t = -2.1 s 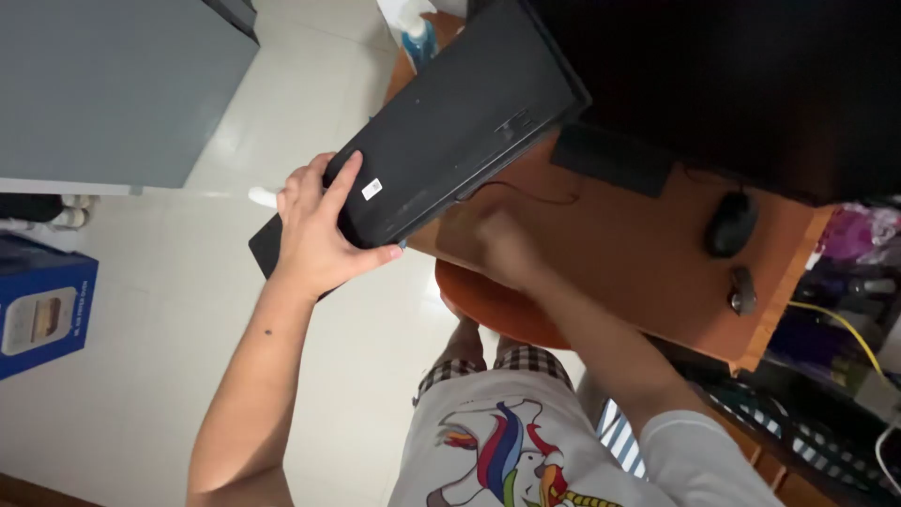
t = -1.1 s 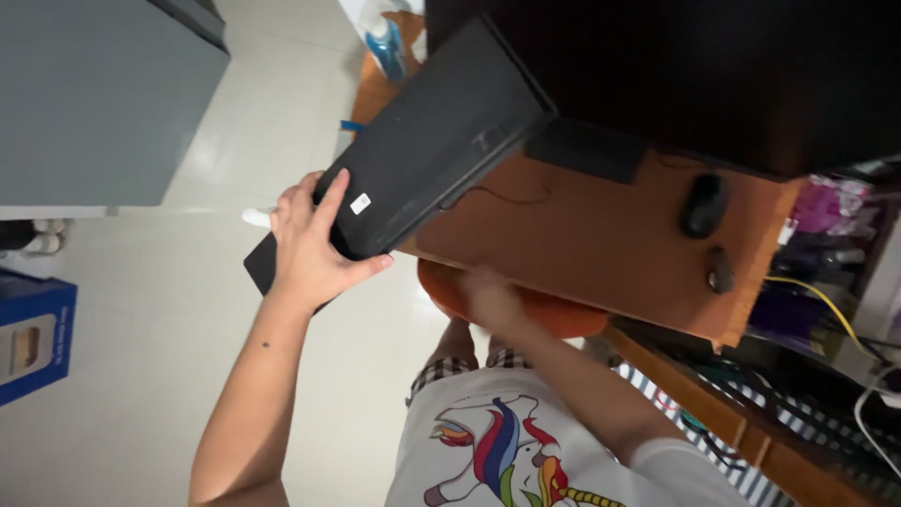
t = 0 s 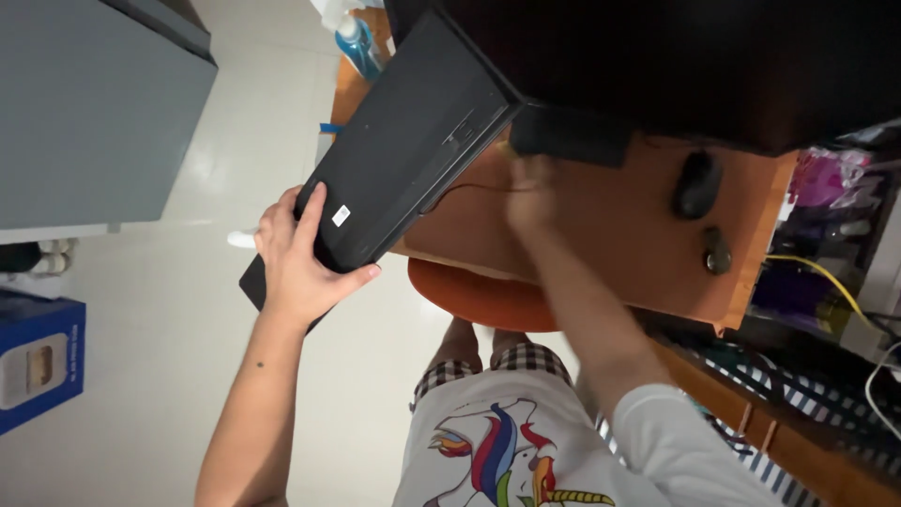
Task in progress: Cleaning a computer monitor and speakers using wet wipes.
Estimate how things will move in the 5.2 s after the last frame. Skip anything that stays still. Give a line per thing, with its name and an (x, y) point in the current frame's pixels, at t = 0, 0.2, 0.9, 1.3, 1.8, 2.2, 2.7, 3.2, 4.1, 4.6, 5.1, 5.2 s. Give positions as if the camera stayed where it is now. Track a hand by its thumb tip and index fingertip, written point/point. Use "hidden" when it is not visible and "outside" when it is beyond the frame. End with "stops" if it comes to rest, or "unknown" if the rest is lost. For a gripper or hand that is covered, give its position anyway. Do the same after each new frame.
black keyboard: (386, 169) (384, 169) (430, 238) (517, 278) (540, 275) (563, 229) (560, 198) (550, 180) (551, 190) (566, 214) stops
yellow-green toothbrush: (510, 155) (499, 156) (543, 231) (727, 265) (734, 248) (688, 260) (570, 225) (556, 169) (555, 189) (559, 202) stops
white wet wipe: (242, 238) (242, 242) (292, 263) hidden hidden hidden hidden hidden hidden hidden (410, 295) (410, 295)
left hand: (377, 275)/(323, 189) (376, 276)/(321, 191) (414, 309)/(393, 226) (499, 290)/(503, 278) (520, 277)/(512, 282) (545, 219)/(529, 199) (406, 211)/(398, 199) (425, 230)/(414, 213) (378, 303)/(369, 288) (382, 331)/(376, 315) (399, 335)/(394, 325) (395, 332)/(386, 323)
right hand: (517, 170)/(528, 162) (526, 181)/(523, 157) (571, 249)/(559, 236) (705, 283)/(731, 268) (720, 260)/(743, 256) (678, 270)/(695, 262) (575, 247)/(587, 194) (568, 231)/(555, 159) (558, 240)/(564, 170) (556, 256)/(574, 178) (557, 268)/(570, 186) (557, 267)/(569, 186)

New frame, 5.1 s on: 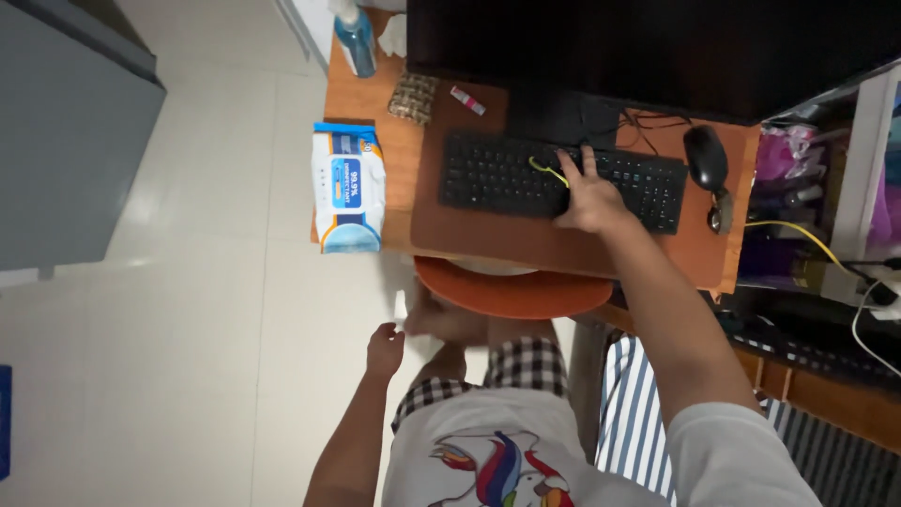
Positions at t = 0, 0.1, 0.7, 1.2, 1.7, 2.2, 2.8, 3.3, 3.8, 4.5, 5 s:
yellow-green toothbrush: (553, 173) (552, 168) (552, 174) (552, 168) (555, 170) (553, 171) (441, 100) (435, 73) (625, 118) (762, 155) (777, 149)
white wet wipe: (400, 306) (400, 306) (400, 306) hidden hidden hidden (368, 317) (387, 279) (411, 208) (496, 166) (569, 186)
left hand: (401, 329)/(394, 321) (396, 327)/(385, 321) (375, 323)/(375, 317) (366, 314)/(367, 316) (375, 314)/(375, 313) (372, 303)/(378, 302) (368, 312)/(350, 291) (387, 267)/(371, 240) (434, 185)/(424, 165) (522, 129)/(522, 112) (608, 151)/(614, 132)
right hand: (560, 229)/(563, 148) (560, 228)/(562, 148) (561, 223)/(558, 151) (556, 220)/(556, 147) (557, 222)/(558, 149) (556, 222)/(556, 148) (475, 123)/(471, 116) (465, 98)/(459, 97) (620, 142)/(619, 127) (733, 178)/(742, 170) (755, 173)/(752, 175)

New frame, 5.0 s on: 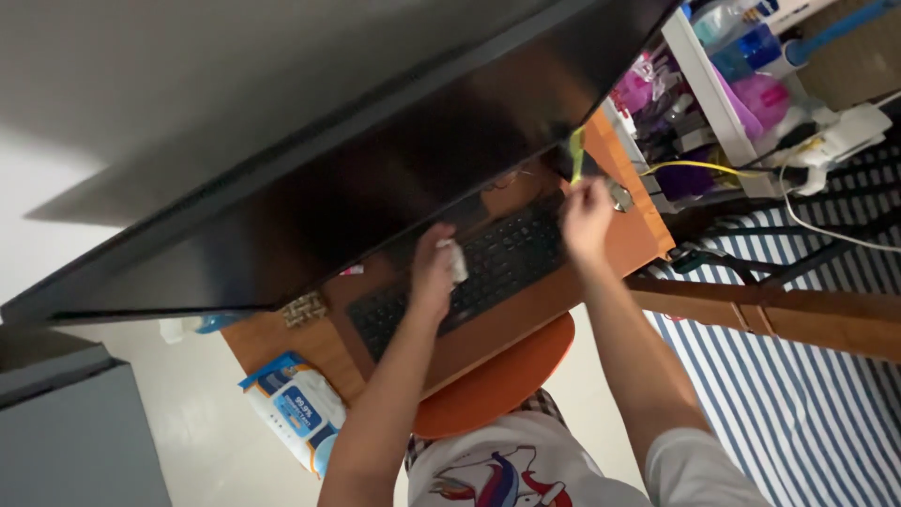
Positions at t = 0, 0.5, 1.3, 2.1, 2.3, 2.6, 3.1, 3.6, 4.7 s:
yellow-green toothbrush: (577, 159) (592, 155) (512, 200) (451, 202) (404, 248) (368, 223) (199, 232) (323, 188) (446, 273)
white wet wipe: (453, 261) (520, 213) (350, 301) (325, 306) (325, 305) (322, 306) (331, 313) (238, 355) hidden
left hand: (445, 251)/(442, 227) (520, 190)/(534, 175) (333, 291)/(337, 283) (293, 304)/(310, 285) (290, 304)/(305, 278) (283, 307)/(294, 281) (300, 311)/(292, 290) (200, 345)/(189, 321) (157, 449)/(232, 357)
right hand: (575, 187)/(572, 192) (585, 178)/(586, 180) (524, 215)/(526, 211) (469, 201)/(470, 195) (428, 249)/(421, 245) (395, 219)/(391, 212) (272, 263)/(261, 262) (369, 223)/(367, 218) (495, 312)/(491, 300)

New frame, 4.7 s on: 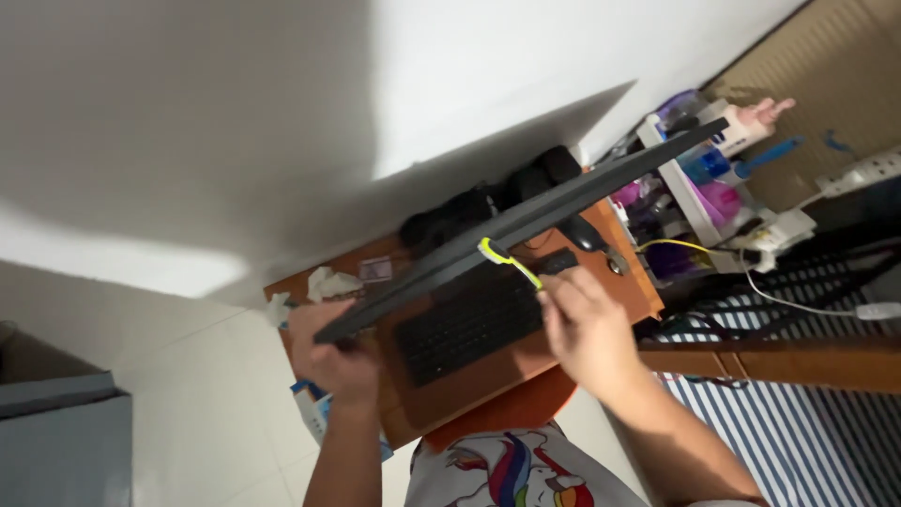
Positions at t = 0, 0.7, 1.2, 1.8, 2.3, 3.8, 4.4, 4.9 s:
yellow-green toothbrush: (514, 263) (673, 212) (701, 182) (564, 231) (444, 299) (341, 320) (316, 338) (369, 333)
white wet wipe: hidden hidden hidden hidden hidden (202, 319) (207, 352) (301, 369)
left hand: (315, 353)/(351, 309) (345, 322)/(345, 316) (311, 333)/(315, 332) (305, 363)/(331, 320) (276, 397)/(325, 326) (163, 313)/(197, 282) (174, 347)/(194, 319) (276, 366)/(272, 361)
right hand: (550, 295)/(549, 284) (701, 236)/(703, 230) (728, 206)/(728, 204) (594, 262)/(591, 251) (470, 337)/(460, 327) (361, 323)/(350, 321) (328, 338)/(313, 334) (376, 335)/(373, 328)

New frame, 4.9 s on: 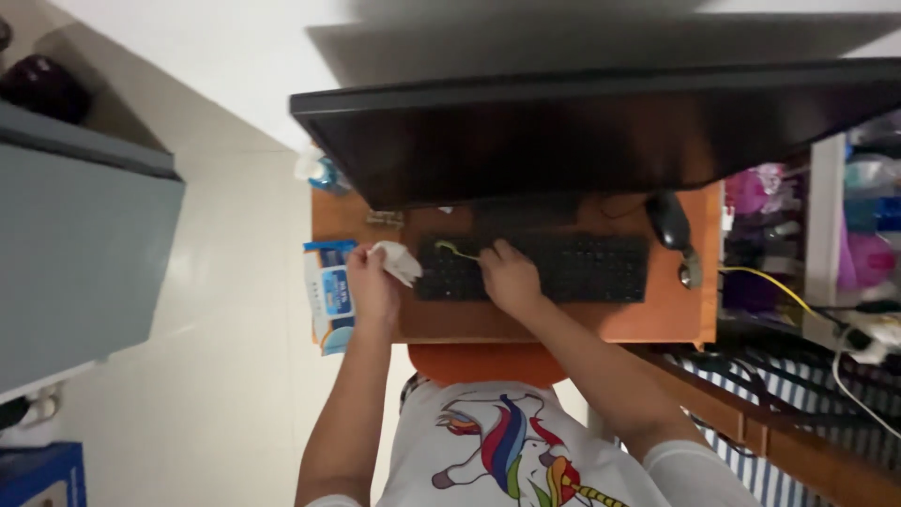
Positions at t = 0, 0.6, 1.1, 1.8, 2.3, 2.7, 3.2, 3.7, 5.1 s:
yellow-green toothbrush: (465, 253) (526, 259) stops
white wet wipe: (398, 262) (372, 212) (395, 213) (544, 209) (647, 206) (692, 199) (730, 220) (736, 218) outside
left hand: (377, 249)/(374, 243) (360, 215)/(356, 212) (386, 205)/(377, 208) (539, 200)/(533, 200) (642, 193)/(640, 199) (688, 186)/(688, 194) (718, 220)/(723, 205) (644, 223)/(652, 202) (383, 200)/(353, 188)
right hand: (484, 261)/(483, 253) (493, 292)/(494, 283) (567, 307)/(567, 300) (627, 310)/(629, 304) (672, 316)/(673, 312) (692, 319)/(693, 315) (734, 257)/(723, 240) (749, 225)/(751, 208) outside

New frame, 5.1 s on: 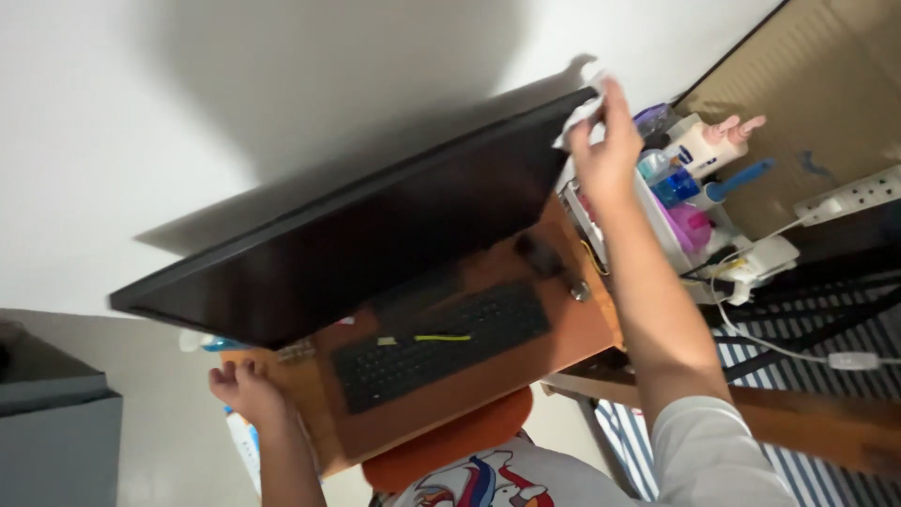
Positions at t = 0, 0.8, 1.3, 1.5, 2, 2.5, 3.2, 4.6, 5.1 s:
white wet wipe: (586, 107) (381, 245) (501, 217) (492, 232) (453, 295) (388, 354) (493, 266) (557, 247) (637, 167)
left hand: (241, 366)/(213, 365) (287, 308)/(311, 295) (299, 325)/(326, 321) (327, 320)/(363, 318) (314, 332)/(365, 307) (322, 357)/(341, 333) (277, 338)/(313, 313) unknown
right hand: (584, 122)/(609, 85) (387, 271)/(370, 247) (497, 241)/(498, 210) (472, 272)/(475, 238) (404, 318)/(435, 275) (338, 403)/(396, 346) (443, 307)/(478, 271) (536, 252)/(550, 240) (611, 178)/(636, 158)

